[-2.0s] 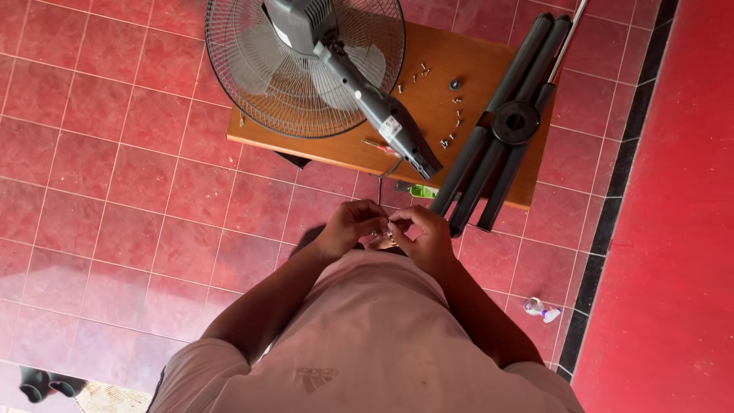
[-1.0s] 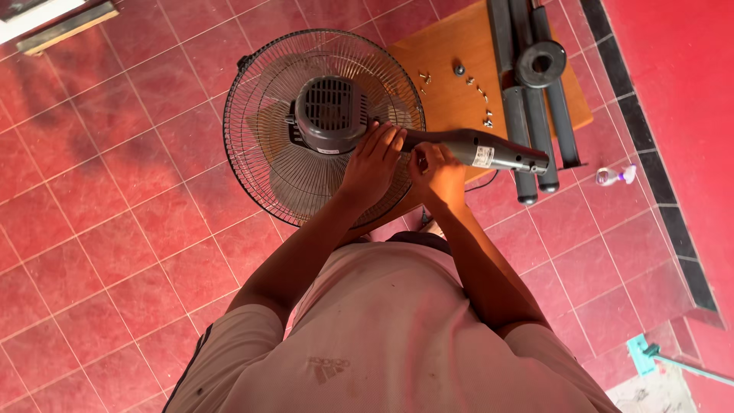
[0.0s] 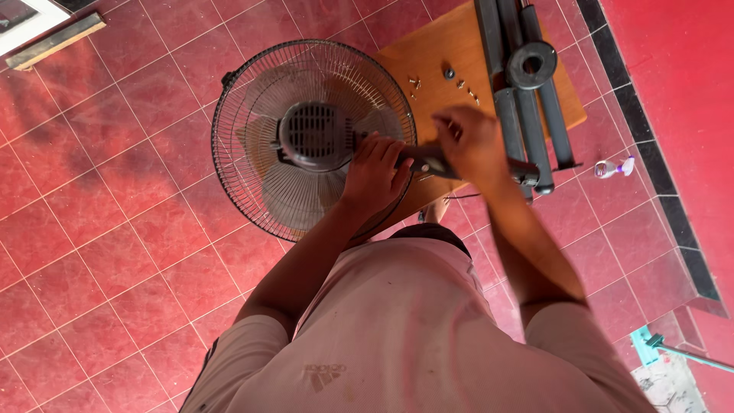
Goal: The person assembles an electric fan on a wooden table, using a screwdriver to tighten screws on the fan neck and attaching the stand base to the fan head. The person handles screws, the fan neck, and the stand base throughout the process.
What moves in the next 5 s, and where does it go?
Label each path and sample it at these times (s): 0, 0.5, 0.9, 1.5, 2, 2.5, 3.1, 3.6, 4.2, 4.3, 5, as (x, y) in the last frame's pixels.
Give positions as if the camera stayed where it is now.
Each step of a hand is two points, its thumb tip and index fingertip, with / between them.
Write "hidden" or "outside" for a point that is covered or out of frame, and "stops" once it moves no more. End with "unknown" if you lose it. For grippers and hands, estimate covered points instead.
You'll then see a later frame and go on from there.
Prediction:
electric fan head with cage and grey neck: (327, 139) (316, 143) (322, 145) (321, 147) (322, 145) (316, 139) (311, 138) (300, 139) (297, 139) (297, 138) (310, 136)
small metal screw: hidden hidden hidden hidden (402, 87) (451, 136) (447, 168) (442, 165) hidden hidden hidden
left hand: (409, 160)/(402, 144) (411, 153)/(396, 153) (412, 161)/(402, 154) (412, 161)/(403, 155) (412, 159)/(402, 155) (410, 190)/(405, 145) (400, 175)/(404, 149) (403, 182)/(403, 150) (406, 186)/(406, 151) (405, 185)/(409, 148) (419, 191)/(433, 161)
right hand: (438, 123)/(440, 116) (405, 106)/(403, 101) (402, 109)/(401, 104) (408, 103)/(407, 100) (402, 95)/(400, 89) (450, 137)/(462, 117) (445, 173)/(462, 163) (442, 167)/(457, 155) (448, 170)/(465, 148) (468, 194)/(469, 183) (479, 191)/(482, 183)

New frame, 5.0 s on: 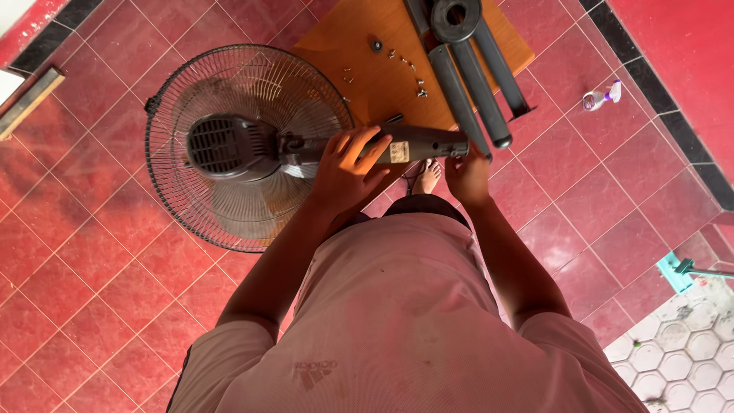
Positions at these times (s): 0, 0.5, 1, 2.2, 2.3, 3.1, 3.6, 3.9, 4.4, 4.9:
electric fan head with cage and grey neck: (255, 149) (261, 145) (262, 147) (286, 156) (288, 156) (298, 153) (292, 158) (292, 162) stops
black-handled screwdriver: (388, 122) (388, 122) (387, 122) (409, 232) (400, 232) (338, 233) (341, 235) (337, 240) (339, 237) (331, 244)
left hand: (385, 171)/(388, 137) (403, 169)/(389, 148) (405, 168)/(394, 145) (361, 170)/(356, 146) (360, 170)/(357, 146) (365, 168)/(363, 148) (364, 172)/(360, 151) (361, 177)/(357, 156) stops
right hand: (452, 152)/(452, 144) (409, 126)/(403, 112) (392, 132)/(387, 123) (410, 208)/(413, 200) (406, 206)/(409, 198) (374, 211)/(372, 203) (366, 198)/(378, 197) (366, 207)/(376, 202) (362, 214)/(374, 211) (363, 230)/(362, 217)

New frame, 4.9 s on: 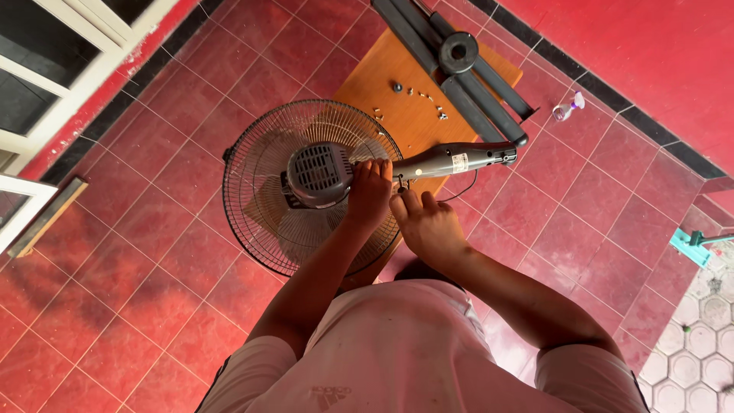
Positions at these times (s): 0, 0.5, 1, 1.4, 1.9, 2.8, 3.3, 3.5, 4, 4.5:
right hand: (408, 215)/(406, 201) (417, 213)/(410, 201) (416, 193)/(409, 182) (416, 204)/(410, 193) (416, 212)/(409, 201) (411, 208)/(407, 194) (414, 205)/(414, 195) (423, 206)/(414, 194) (420, 201)/(416, 190) (425, 209)/(420, 201)

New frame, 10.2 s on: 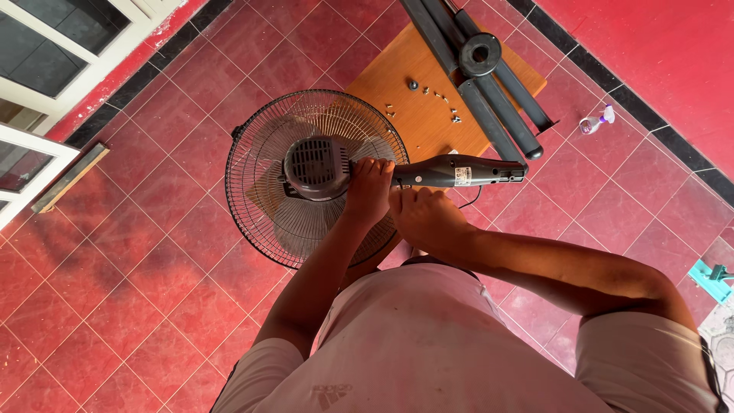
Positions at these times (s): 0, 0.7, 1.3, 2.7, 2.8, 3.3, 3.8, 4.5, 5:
black-handled screwdriver: (405, 189) (403, 189) (403, 189) (403, 186) (403, 188) (403, 189) (403, 189) (407, 193) (476, 207)
left hand: (388, 184)/(390, 163) (389, 184)/(390, 164) (386, 185)/(390, 165) (390, 182)/(389, 164) (390, 183)/(389, 163) (389, 183)/(389, 165) (390, 187)/(390, 164) (391, 187)/(390, 165) (425, 210)/(412, 172)
right hand: (416, 213)/(411, 199) (412, 222)/(402, 205) (413, 210)/(410, 200) (419, 205)/(415, 195) (420, 207)/(417, 197) (411, 206)/(408, 198) (410, 207)/(403, 195) (414, 215)/(408, 202) (479, 218)/(483, 209)

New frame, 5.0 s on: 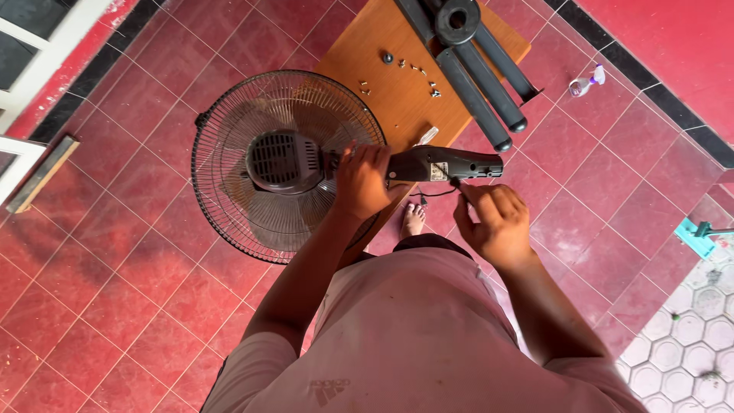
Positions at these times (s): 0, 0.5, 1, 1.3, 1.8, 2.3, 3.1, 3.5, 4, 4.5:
black-handled screwdriver: (455, 184) (452, 180) (450, 178) stops
left hand: (406, 187)/(389, 149) (419, 180)/(413, 131) (421, 178)/(413, 134) (421, 178)/(412, 134) (421, 180)/(413, 131) (421, 179)/(414, 131) (423, 179)/(416, 131) (423, 165)/(416, 134) (425, 153)/(415, 142) (423, 153)/(415, 144)
right hand: (459, 195)/(462, 186) (458, 193)/(461, 184) (452, 187)/(458, 181) (447, 185)/(453, 179) stops

